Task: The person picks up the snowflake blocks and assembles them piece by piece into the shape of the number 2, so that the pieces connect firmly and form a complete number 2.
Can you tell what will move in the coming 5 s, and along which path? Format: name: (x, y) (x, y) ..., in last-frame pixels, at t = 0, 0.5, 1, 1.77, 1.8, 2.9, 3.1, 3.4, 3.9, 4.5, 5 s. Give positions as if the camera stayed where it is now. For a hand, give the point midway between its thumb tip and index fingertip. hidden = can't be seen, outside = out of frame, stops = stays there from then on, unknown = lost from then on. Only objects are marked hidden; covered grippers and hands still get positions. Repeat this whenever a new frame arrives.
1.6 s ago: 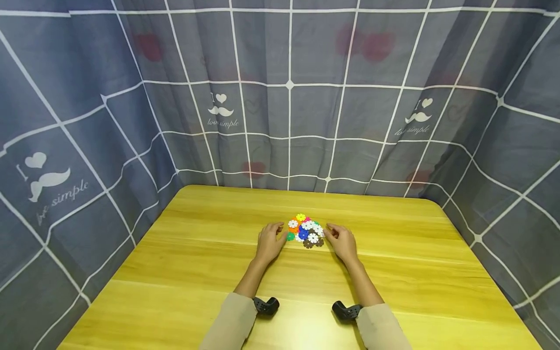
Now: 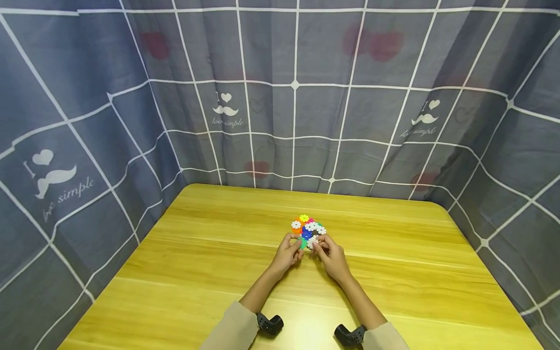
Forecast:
green snowflake block: (303, 243) (302, 244) (303, 248) (302, 251) (301, 251) (300, 250) (298, 249) (299, 249) (299, 252) (298, 258) (293, 255)
white snowflake block: (312, 242) (310, 243) (307, 247) (307, 245) (307, 245) (306, 244) (304, 243) (304, 243) (304, 246) (303, 253) hidden
white snowflake block: (317, 239) (317, 239) hidden hidden hidden (318, 238) (318, 240) (314, 243) (311, 246) (309, 248) (305, 244)
left hand: (299, 242) (299, 243) (299, 246) (301, 245) (302, 244) (303, 245) (300, 243) (301, 244) (302, 246) (307, 251) (301, 246)
right hand: (313, 246) (312, 249) (309, 255) (311, 245) (311, 245) (319, 242) (317, 241) (313, 243) (312, 245) (310, 245) (325, 243)

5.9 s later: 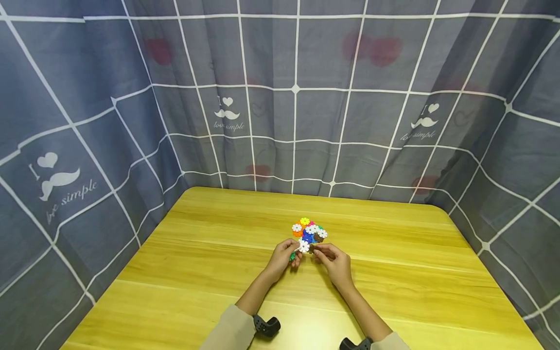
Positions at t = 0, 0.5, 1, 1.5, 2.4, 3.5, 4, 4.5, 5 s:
green snowflake block: (293, 258) (293, 259) (293, 260) (292, 262) (289, 263) (289, 266) (285, 272) stops
white snowflake block: (304, 247) (304, 248) (304, 250) (301, 250) (298, 251) (299, 253) (296, 257) (293, 260) (290, 257)
brown snowflake block: (313, 248) (312, 249) (312, 251) (310, 249) (306, 248) (304, 250) (302, 253) stops
brown snowflake block: hidden hidden hidden hidden (316, 247) (310, 251) (306, 250) stops

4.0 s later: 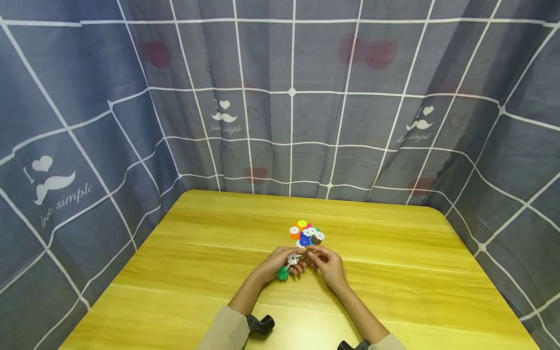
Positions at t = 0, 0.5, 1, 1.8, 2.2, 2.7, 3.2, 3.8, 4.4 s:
brown snowflake block: (316, 240) (316, 240) (315, 245) (301, 249) stops
right hand: (307, 254) (316, 245) (313, 247) (306, 254) stops

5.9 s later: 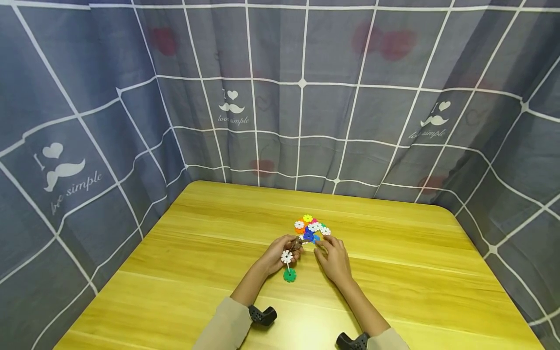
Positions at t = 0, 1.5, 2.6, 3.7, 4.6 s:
green snowflake block: (290, 275) (285, 278) (294, 282) (293, 289) (295, 287)
white snowflake block: (288, 266) (286, 269) (291, 273) (289, 280) (289, 278)
white snowflake block: (286, 257) (287, 260) (286, 264) (283, 271) (283, 271)
light blue snowflake block: (316, 238) (313, 250) (307, 240) (303, 244) (299, 242)
right hand: (315, 249) (313, 247) (312, 247) (312, 248) (309, 238)

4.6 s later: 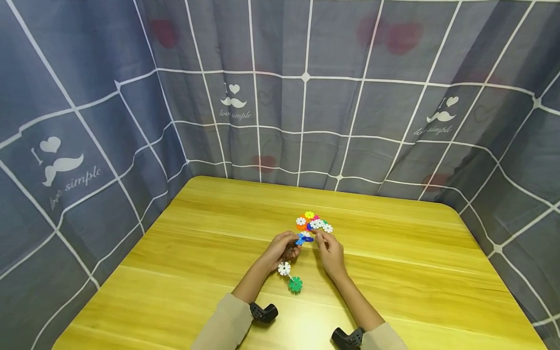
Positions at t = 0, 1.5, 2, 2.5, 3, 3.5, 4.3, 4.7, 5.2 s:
white snowflake block: (290, 276) (292, 277) (288, 278) (287, 280) (285, 280) (284, 285) stops
white snowflake block: (284, 268) (285, 270) (282, 271) (281, 273) (278, 272) (277, 279) stops
light blue snowflake block: (300, 239) (300, 243) (298, 245) (299, 247) (294, 245) (287, 249) hidden hidden hidden
white snowflake block: (306, 234) (315, 243) (313, 246) (314, 246) (309, 243) (302, 243) (299, 245) stops
white snowflake block: (328, 228) (328, 228) (328, 228) (328, 228) (330, 238) (327, 243) (310, 245) (306, 246) (305, 246)
right hand: (311, 236) (316, 241) (312, 245) (320, 236) (324, 240) (323, 244) (310, 247) (306, 251) (304, 250)

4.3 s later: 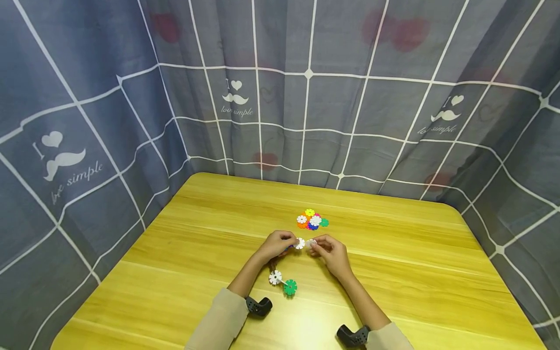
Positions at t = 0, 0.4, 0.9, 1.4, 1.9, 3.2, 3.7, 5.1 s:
white snowflake block: (276, 277) (273, 278) (275, 279) (276, 283) (274, 287) stops
brown snowflake block: hidden hidden hidden (271, 265) (268, 268) (266, 267) (266, 269) (262, 273)
light blue snowflake block: hidden hidden hidden (283, 253) (278, 255) hidden hidden (271, 258)
dark blue snowflake block: hidden hidden hidden (289, 249) (284, 252) hidden hidden (279, 255)
white snowflake block: (300, 243) (300, 246) (299, 246) (297, 247) (294, 249) (292, 250) (293, 251) (287, 250)
white snowflake block: (312, 243) (307, 245) (306, 244) (305, 243) (300, 245) hidden (301, 248) hidden
green snowflake block: (325, 223) (325, 223) (325, 223) (325, 223) (323, 233) (307, 246) (309, 247) (303, 246)
right hand: (311, 246) (307, 249) (305, 248) (322, 226) (321, 234) (308, 245) (316, 225) (315, 243)

